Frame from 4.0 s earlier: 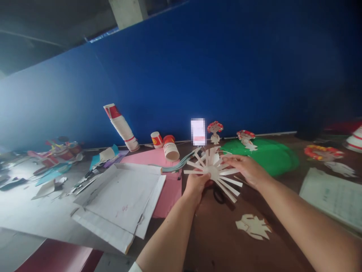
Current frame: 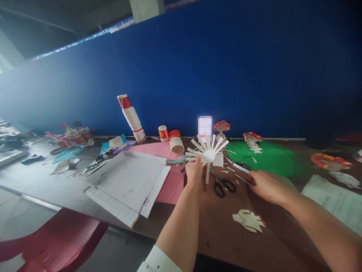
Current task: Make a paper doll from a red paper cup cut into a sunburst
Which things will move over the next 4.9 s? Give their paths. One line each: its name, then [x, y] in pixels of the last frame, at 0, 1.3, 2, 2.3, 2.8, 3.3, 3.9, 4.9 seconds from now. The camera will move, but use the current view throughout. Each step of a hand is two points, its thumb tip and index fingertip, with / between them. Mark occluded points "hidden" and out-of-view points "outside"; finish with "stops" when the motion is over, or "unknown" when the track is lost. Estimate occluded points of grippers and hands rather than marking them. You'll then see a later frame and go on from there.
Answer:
white paper cup sunburst: [209, 156] [212, 155] [204, 153] [205, 155] [206, 156] [209, 174] [211, 176] [218, 178]
thin wooden stick: [257, 189] [245, 199] [249, 182] [252, 184] [257, 188] [262, 193] stops
black-handled scissors: [219, 181] [219, 181] [219, 181] [219, 181] [223, 180] [262, 166] hidden [270, 172]
slim metal craft knife: [243, 165] [243, 165] [243, 165] [243, 165] [243, 165] [243, 163] [244, 160] [258, 152]
left hand: [201, 156]/[203, 159] [204, 153]/[205, 160] [195, 154]/[198, 157] [196, 155]/[199, 158] [198, 156]/[202, 159] [202, 170]/[201, 173] [203, 173]/[202, 179] [203, 164]/[191, 155]
right hand: [250, 185]/[251, 185] [220, 177]/[216, 174] [233, 171]/[227, 168] [233, 172]/[230, 168] [231, 185]/[228, 182] [265, 170]/[261, 168] [257, 170]/[255, 170] [245, 156]/[243, 155]

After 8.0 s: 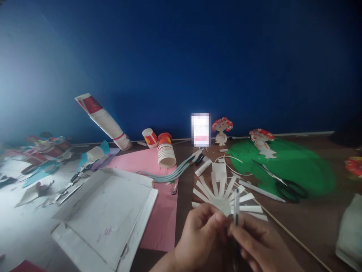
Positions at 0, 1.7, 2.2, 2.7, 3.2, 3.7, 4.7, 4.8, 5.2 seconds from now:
white paper cup sunburst: [222, 208] [219, 204] [218, 203] [219, 203] [217, 203] [217, 202] [218, 203] stops
slim metal craft knife: [236, 215] hidden [239, 239] [238, 239] [235, 239] [234, 235] [233, 233] [239, 234] [256, 233]
left hand: [226, 212]/[223, 225] [219, 226]/[221, 223] [216, 229]/[219, 214] [210, 234]/[217, 206] [211, 236]/[217, 206] [216, 230]/[220, 207] [216, 227]/[218, 213] [216, 228]/[218, 215] [221, 230]/[219, 222]

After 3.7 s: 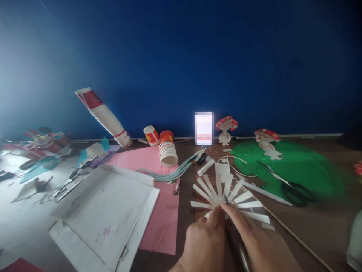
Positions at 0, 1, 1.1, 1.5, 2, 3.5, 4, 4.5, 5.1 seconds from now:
slim metal craft knife: [239, 238] [238, 236] [245, 238] [263, 238] [249, 231] [250, 231] [250, 231] [252, 233] [255, 235]
left hand: [219, 232]/[223, 208] [219, 229]/[221, 215] [219, 230]/[221, 216] [225, 233]/[223, 224] [232, 238]/[226, 224] [231, 239]/[226, 219] [232, 241]/[226, 219] [230, 240]/[226, 218] [229, 240]/[226, 221]
right hand: [248, 231]/[223, 205] [244, 231]/[222, 207] [240, 229]/[223, 208] [237, 220]/[229, 207] [229, 219]/[222, 209] [226, 217]/[222, 212] [226, 219]/[222, 211] [227, 219]/[223, 212] [230, 220]/[224, 211]

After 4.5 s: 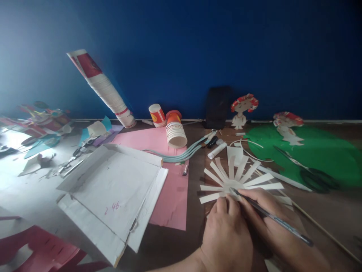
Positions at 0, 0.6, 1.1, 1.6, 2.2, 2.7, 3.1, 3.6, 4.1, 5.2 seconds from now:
slim metal craft knife: [271, 216] [274, 218] [272, 216] [271, 216] [270, 234] [262, 227] [260, 224] stops
left hand: [241, 220]/[237, 200] [241, 220]/[237, 203] [241, 221]/[236, 202] [241, 222]/[236, 207] [243, 225]/[236, 202] [243, 222]/[235, 198] stops
right hand: [242, 201]/[237, 194] [245, 202]/[239, 193] [243, 203]/[237, 194] [242, 202]/[236, 194] [248, 224]/[240, 204] [256, 222]/[236, 199] [257, 220]/[237, 197] [254, 219]/[235, 196] [254, 219]/[234, 195] [252, 228]/[234, 196]

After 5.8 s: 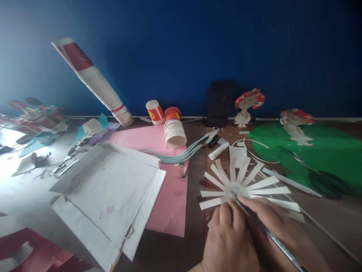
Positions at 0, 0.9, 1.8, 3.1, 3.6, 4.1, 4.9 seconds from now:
slim metal craft knife: [270, 231] [276, 228] stops

